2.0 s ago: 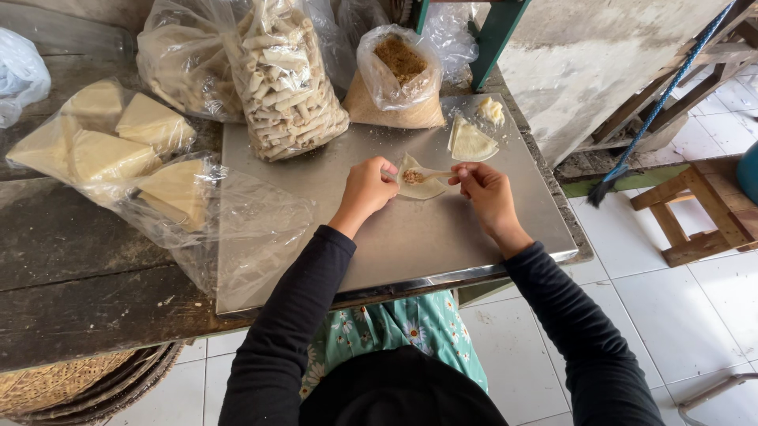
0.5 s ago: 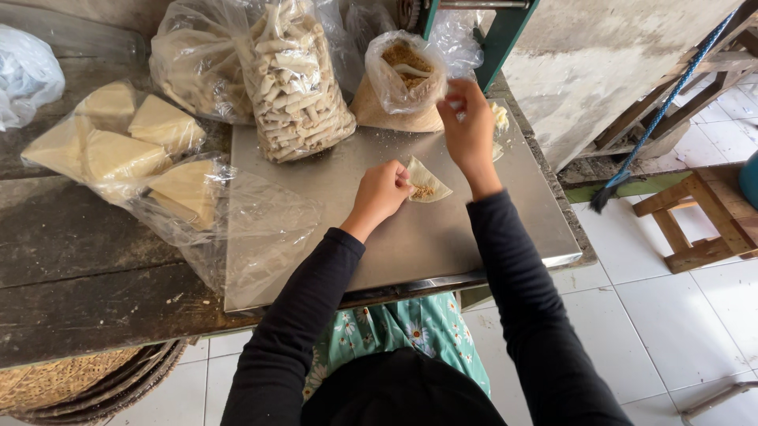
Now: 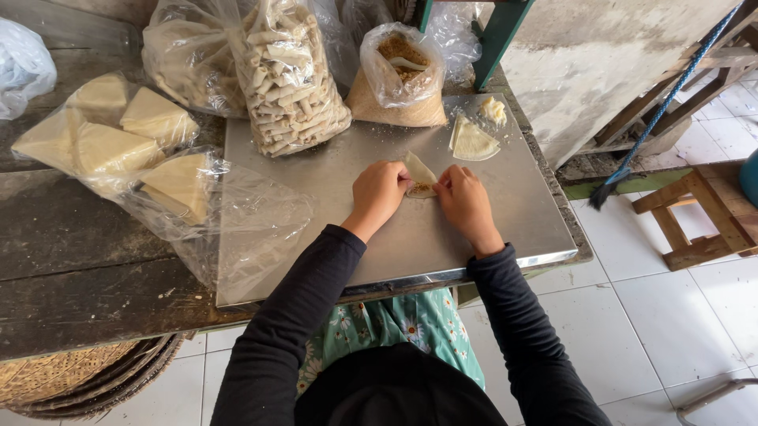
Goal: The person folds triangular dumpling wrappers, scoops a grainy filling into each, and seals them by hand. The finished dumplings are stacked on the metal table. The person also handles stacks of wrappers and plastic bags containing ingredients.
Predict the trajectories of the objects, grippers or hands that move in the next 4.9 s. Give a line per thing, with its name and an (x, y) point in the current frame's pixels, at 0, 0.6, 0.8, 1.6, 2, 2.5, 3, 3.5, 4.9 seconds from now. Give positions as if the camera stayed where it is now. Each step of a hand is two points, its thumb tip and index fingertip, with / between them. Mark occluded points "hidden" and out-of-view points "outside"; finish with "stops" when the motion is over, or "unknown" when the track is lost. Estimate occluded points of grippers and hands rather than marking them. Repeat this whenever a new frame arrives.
left hand: (411, 182)/(405, 182) (408, 183)/(405, 180) (410, 187)/(406, 184) (411, 191)/(405, 186) (408, 172)/(405, 171) (411, 178)/(406, 179) (406, 175)/(403, 179) (409, 180)/(405, 179) (401, 173)/(394, 161)
right hand: (436, 184)/(445, 181) (421, 190)/(416, 181) (423, 193)/(414, 184) (415, 195)/(414, 186) (417, 182)/(418, 176) (416, 185)/(426, 174) (415, 181)/(420, 176) (417, 179)/(420, 174) (413, 172)/(426, 162)

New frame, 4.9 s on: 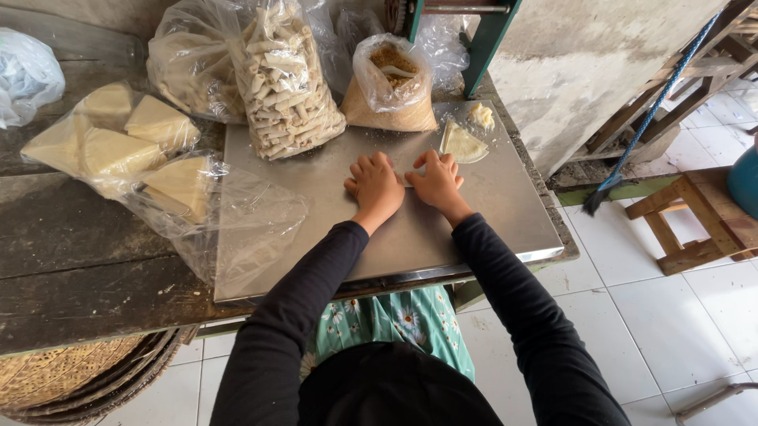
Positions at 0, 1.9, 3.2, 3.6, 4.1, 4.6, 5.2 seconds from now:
small cream plastic spoon: (397, 72) (397, 72) (397, 72) (397, 72) (403, 73) (391, 59) (414, 56)
triangular dumpling wrapper: (463, 143) (459, 130) (428, 143) (408, 176) (404, 174) stops
left hand: (395, 176)/(388, 164) (415, 108)/(417, 107) (401, 155)/(401, 157) (398, 175)/(390, 177) (396, 184)/(390, 173) stops
right hand: (407, 176)/(419, 166) (451, 151)/(453, 148) (423, 155)/(422, 152) (427, 114)/(428, 114) (420, 82)/(412, 66) (398, 58)/(397, 53) (439, 42)/(432, 47)

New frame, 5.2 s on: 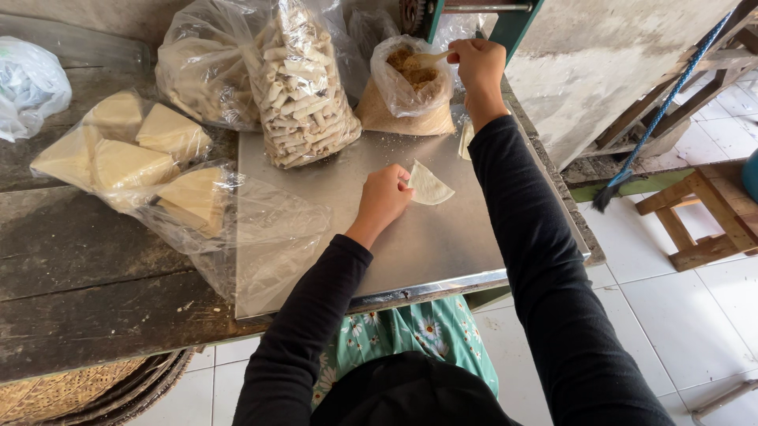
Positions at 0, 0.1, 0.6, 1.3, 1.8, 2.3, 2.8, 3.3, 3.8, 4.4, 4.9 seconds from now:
small cream plastic spoon: (431, 58) (431, 56) (466, 103) (442, 183) (461, 180) (428, 80) (421, 81) stops
left hand: (412, 191)/(407, 178) (412, 191)/(407, 179) (404, 189)/(405, 179) (405, 190)/(404, 176) (409, 188)/(405, 175) (414, 187)/(414, 175) (421, 191)/(419, 189) (426, 202)/(420, 194) (421, 187)/(417, 186) (418, 179)/(415, 181) (424, 190)/(417, 185)
right hand: (457, 43)/(450, 48) (462, 39)/(452, 44) (506, 97)/(496, 98) (463, 192)/(458, 184) (484, 199)/(479, 189) (437, 86)/(444, 75) (449, 190)/(456, 188) (432, 195)/(429, 187) (423, 187)/(426, 180) (427, 183)/(433, 182) (431, 188)/(433, 183)

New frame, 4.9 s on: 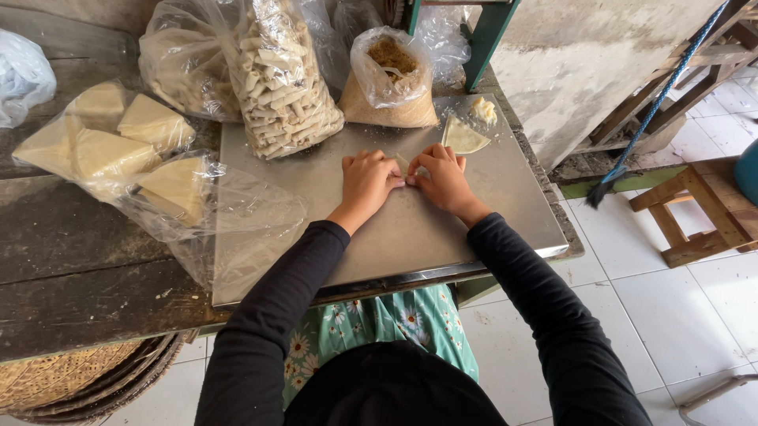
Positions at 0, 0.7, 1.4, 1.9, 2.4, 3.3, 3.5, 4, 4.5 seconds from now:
small cream plastic spoon: (393, 72) (393, 72) (393, 72) (393, 72) (393, 72) (395, 70) (400, 58) (402, 57) (417, 52)
triangular dumpling wrapper: (464, 137) (464, 137) (464, 137) (458, 129) (461, 125) (398, 165) stops
left hand: (404, 183)/(397, 179) (399, 169)/(397, 169) (398, 146)/(385, 142) (394, 86)/(382, 88) (354, 32)/(342, 19) (401, 188)/(382, 180) (398, 189)/(380, 180) (393, 175)/(383, 175) (386, 179)/(381, 172)
right hand: (412, 182)/(413, 176) (409, 172)/(411, 167) (409, 143)/(417, 143) (449, 158)/(459, 147) (474, 119)/(474, 118) (400, 78)/(407, 62) (405, 52)/(404, 49) (430, 37)/(421, 45) (459, 42)/(448, 48)

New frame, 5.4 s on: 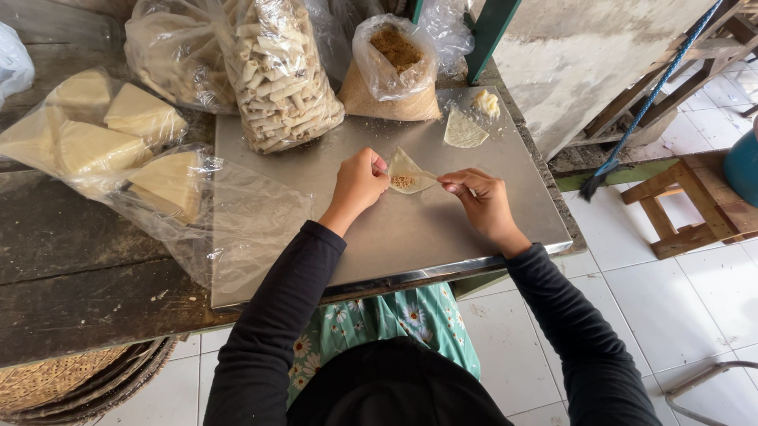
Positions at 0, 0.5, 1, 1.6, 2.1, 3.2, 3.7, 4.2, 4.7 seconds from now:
small cream plastic spoon: (424, 176) (449, 108) (402, 63) stops
left hand: (384, 177)/(381, 169) (387, 174)/(385, 168) (400, 178)/(396, 174) (403, 183)/(399, 183) (402, 181)/(399, 179) (399, 175)/(392, 171) (400, 166)/(394, 168) (398, 172)/(395, 170) (385, 148)/(379, 140)
right hand: (449, 186)/(443, 179) (480, 119)/(472, 117) (424, 113)/(434, 101) (416, 177)/(423, 171) (408, 191)/(407, 181) (407, 174)/(415, 170) (410, 168)/(414, 165) (409, 174)/(412, 170) (399, 150)/(414, 140)

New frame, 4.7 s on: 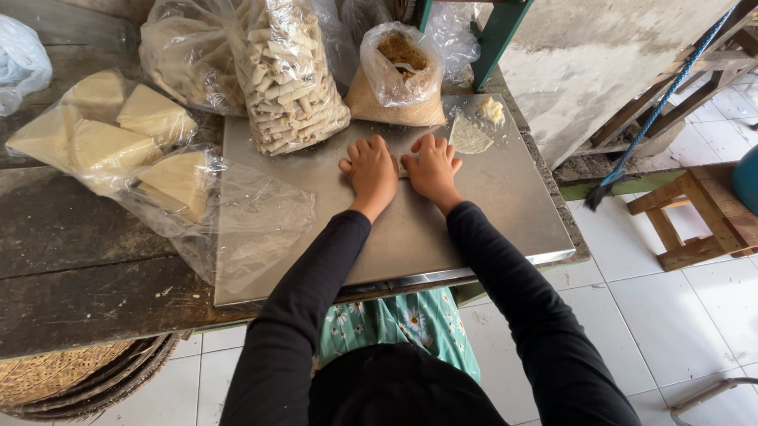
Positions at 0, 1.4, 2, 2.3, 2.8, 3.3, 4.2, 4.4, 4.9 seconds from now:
small cream plastic spoon: (404, 66) (404, 66) (404, 66) (407, 65) (411, 63) (448, 67) (424, 183) (420, 190) (448, 163)
triangular dumpling wrapper: (469, 136) (451, 133) (413, 181) (409, 172) (409, 177) stops
right hand: (403, 159)/(417, 149) (457, 128)/(457, 128) (419, 91)/(429, 65) (412, 44)/(410, 46) (444, 32)/(432, 46) (492, 56)/(479, 63) (450, 186)/(442, 183) (448, 202)/(440, 193) (482, 171)/(475, 167)

